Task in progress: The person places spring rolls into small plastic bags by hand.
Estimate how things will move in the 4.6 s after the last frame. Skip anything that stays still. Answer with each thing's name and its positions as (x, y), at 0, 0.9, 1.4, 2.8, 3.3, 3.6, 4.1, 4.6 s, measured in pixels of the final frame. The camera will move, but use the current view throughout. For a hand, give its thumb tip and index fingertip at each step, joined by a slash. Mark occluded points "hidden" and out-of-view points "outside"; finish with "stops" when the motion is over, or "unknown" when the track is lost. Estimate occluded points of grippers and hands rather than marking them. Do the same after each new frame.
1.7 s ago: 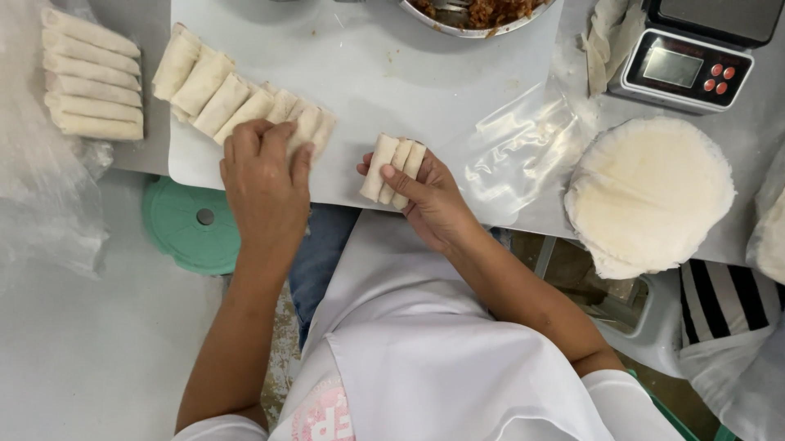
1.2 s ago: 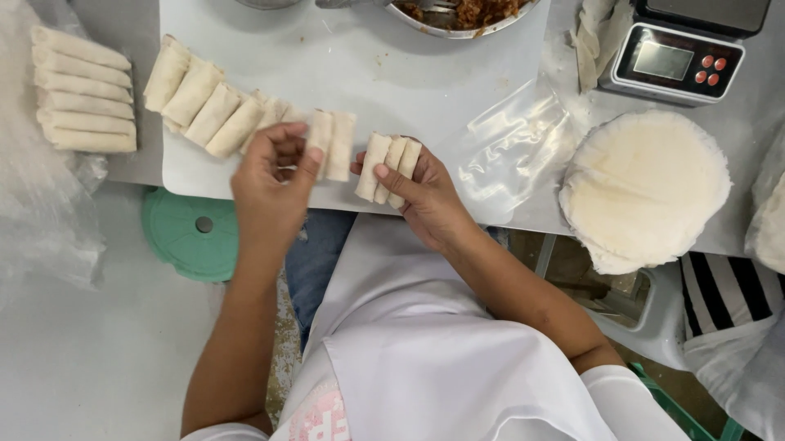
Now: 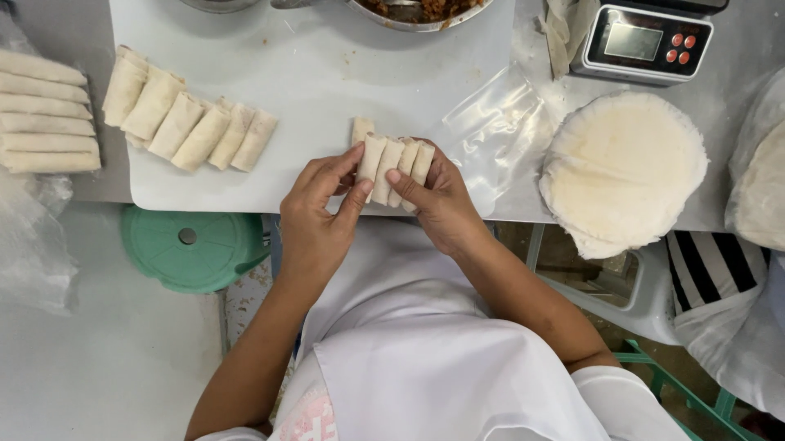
bunch of spring rolls: (396, 170) (440, 168) (440, 169) (267, 143) (325, 194) (430, 260) (404, 240) (383, 214)
small clear plastic bag: (491, 137) (491, 137) (491, 137) (472, 142) (481, 144) (490, 139) (485, 138) (467, 139)
spring roll: (362, 130) (411, 159) hidden hidden hidden hidden hidden hidden
left hand: (370, 178)/(360, 145) (411, 176)/(400, 134) (405, 170)/(411, 141) (282, 167)/(226, 114) (329, 218)/(288, 165) (409, 279)/(409, 215) (391, 262)/(396, 201) (382, 234)/(361, 180)
right hand: (388, 167)/(394, 144) (429, 168)/(445, 146) (422, 167)/(437, 141) (426, 225)/(416, 208) (437, 208)/(446, 209) (433, 204)/(438, 205) (435, 206)/(430, 202) (433, 202)/(426, 202)

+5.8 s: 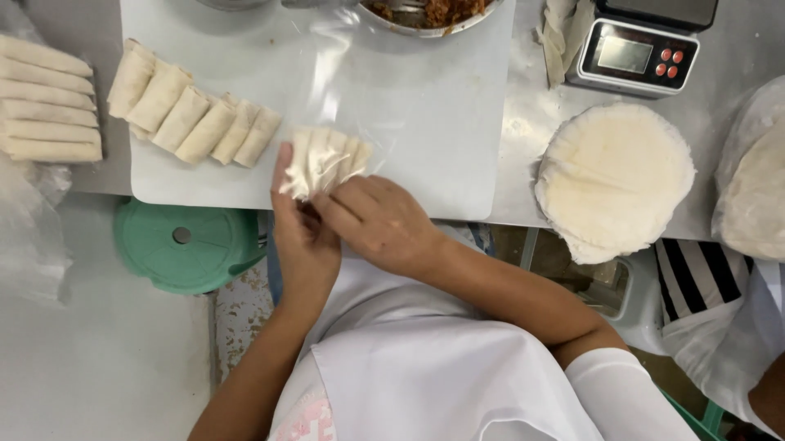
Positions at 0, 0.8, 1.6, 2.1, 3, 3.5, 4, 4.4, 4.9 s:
bunch of spring rolls: (328, 162) (286, 120) (379, 190) (279, 86) (255, 90) (398, 219) (416, 224) (493, 187) (484, 191)
small clear plastic bag: (337, 104) (279, 141) (368, 197) (287, 114) (263, 140) (348, 240) (371, 246) (452, 186) (447, 189)
left hand: (328, 196)/(275, 150) (309, 137)/(232, 104) (389, 217)/(343, 167) (315, 124)/(227, 84) (292, 112)/(210, 94) (390, 245)/(389, 181) (412, 267)/(423, 204) (203, 131)/(209, 123) (165, 100)/(129, 86)
right hand: (324, 201)/(317, 200) (318, 234)/(316, 224) (449, 122)/(404, 113) (349, 237)/(344, 162) (326, 227)/(328, 235) (408, 146)/(410, 146) (451, 153)/(396, 177) (569, 129)/(512, 140) (553, 135)/(502, 145)

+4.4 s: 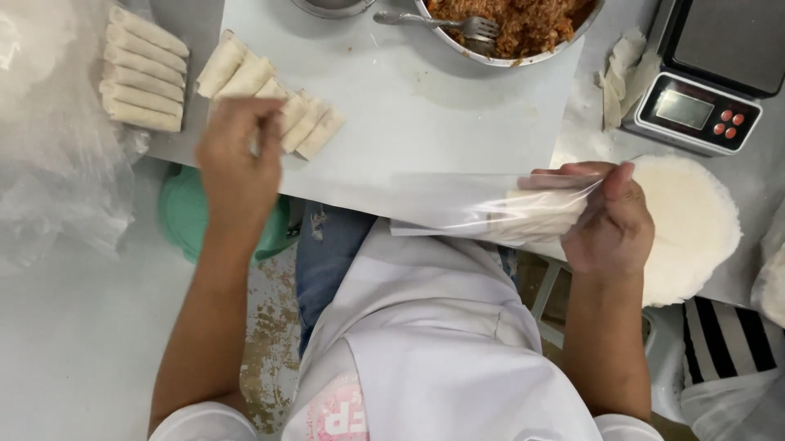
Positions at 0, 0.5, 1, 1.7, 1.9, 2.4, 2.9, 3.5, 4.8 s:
bunch of spring rolls: (537, 213) (526, 216) (562, 224) (584, 185) (577, 185) (590, 182) (576, 193) (507, 211) (495, 194)
small clear plastic bag: (497, 206) (490, 209) (527, 208) (557, 167) (548, 168) (565, 163) (532, 169) (478, 198) (469, 187)
spring roll: (245, 78) (242, 79) outside outside outside outside (463, 157) (486, 171) hidden
left hand: (282, 118)/(289, 111) (252, 86)/(227, 69) outside outside outside outside (419, 159)/(440, 139) (440, 179)/(445, 170) (431, 146)/(438, 165)
right hand: (622, 170)/(564, 172) (604, 174)/(551, 176) (649, 189)/(599, 181) (689, 142)/(638, 116) (681, 140)/(631, 117) (703, 135)/(646, 108) (690, 143)/(636, 112) (583, 160)/(525, 140) (537, 113)/(525, 102)

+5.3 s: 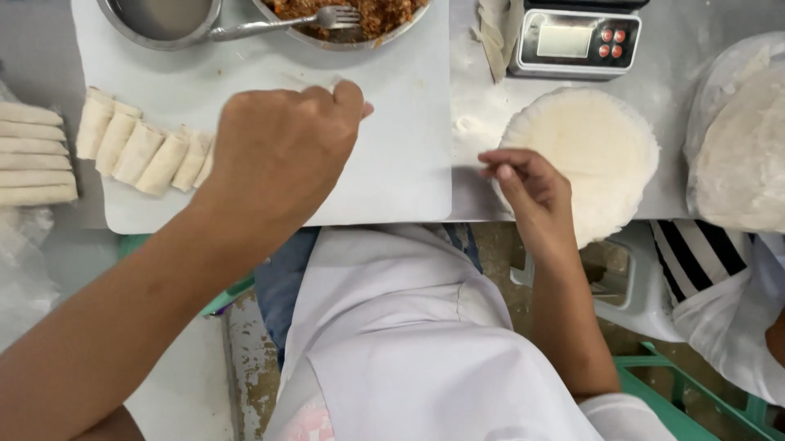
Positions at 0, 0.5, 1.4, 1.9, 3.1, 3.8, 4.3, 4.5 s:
bunch of spring rolls: (401, 174) (419, 167) (387, 134) (383, 135) (374, 125) (380, 135) (364, 134) (357, 130)
small clear plastic bag: (371, 178) (385, 175) (373, 167) (373, 158) (365, 167) (369, 171) (353, 176) (342, 175)
left hand: (361, 105)/(323, 146) (314, 151)/(344, 160) (331, 204)/(366, 192) (310, 176)/(365, 159) (387, 207)/(402, 175) (383, 207)/(397, 186) (363, 213)/(376, 199) (349, 215)/(369, 193)
right hand: (502, 169)/(489, 159) (460, 189)/(462, 159) (373, 212)/(363, 176) (329, 229)/(322, 225) (390, 234)/(389, 251) (369, 265)/(382, 276) (379, 157)/(372, 107) (364, 180)/(352, 127)

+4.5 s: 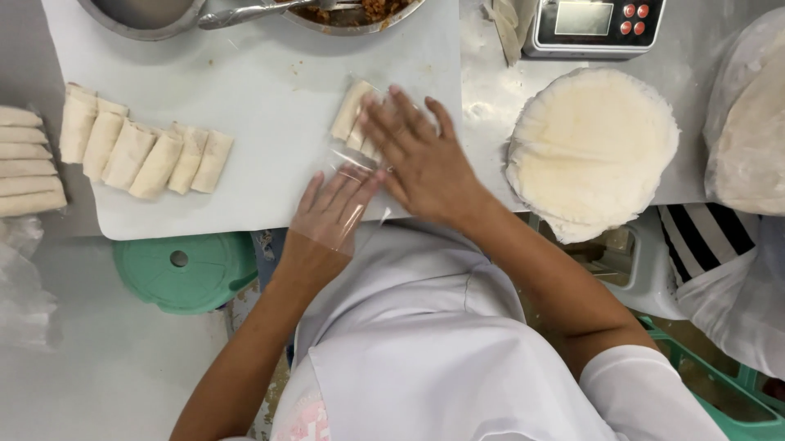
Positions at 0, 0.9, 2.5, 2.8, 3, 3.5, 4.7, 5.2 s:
bunch of spring rolls: (361, 120) (362, 232) hidden hidden hidden hidden (12, 181) (12, 181)
small clear plastic bag: (347, 169) (348, 182) hidden hidden hidden hidden outside outside
small clear plastic bag: hidden hidden hidden outside outside hidden (434, 139) (434, 139)
bunch of spring rolls: hidden hidden hidden hidden hidden hidden (165, 174) (262, 187)
left hand: (355, 210)/(376, 186) (330, 188)/(353, 205) unknown
right hand: (370, 173)/(355, 117) (374, 142)/(322, 159) (382, 174)/(369, 159) (381, 175)/(371, 164) (382, 175)/(368, 165) (359, 160)/(353, 140) (284, 206)/(276, 188) (267, 189)/(251, 166)

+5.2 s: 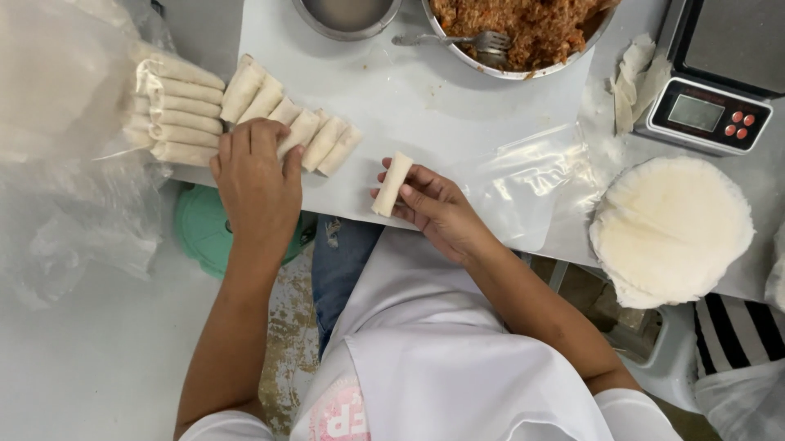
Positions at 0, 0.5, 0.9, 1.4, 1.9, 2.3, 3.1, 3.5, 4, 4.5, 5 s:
bunch of spring rolls: (391, 184) (390, 179) (397, 177) (413, 189) (421, 186) (442, 182) (438, 188) (450, 186) (445, 184) (431, 187) (435, 185)
spring roll: (323, 143) (323, 143) (323, 143) (323, 143) (357, 151) (400, 165) (428, 184) hidden hidden hidden hidden
spring roll: (340, 149) (340, 149) (340, 149) (340, 149) (376, 160) (407, 133) (402, 139) (418, 167) (427, 174) hidden hidden
spring roll: hidden hidden hidden hidden hidden (304, 140) (304, 140) (304, 140) (304, 140) (306, 134) (366, 150)
spring roll: hidden hidden hidden hidden hidden (325, 142) (325, 142) (325, 142) (325, 142) (323, 137) (392, 146)
left hand: (296, 148)/(283, 132) (384, 184)/(373, 161) (403, 192)/(390, 155) (359, 166)/(363, 155) (356, 159)/(341, 144) (389, 168)/(383, 151) (399, 170)/(407, 155) (416, 177)/(410, 146) (424, 195)/(421, 156) (303, 155)/(295, 145) (361, 162)/(344, 138)
right hand: (400, 187)/(385, 163) (399, 183)/(396, 162) (402, 181)/(407, 165) (406, 184)/(401, 163) (414, 182)/(407, 159) (435, 177)/(432, 153) (430, 185)/(433, 162) (440, 179)/(446, 161) (427, 181)/(437, 161) (422, 188)/(432, 164) (424, 189)/(439, 163)

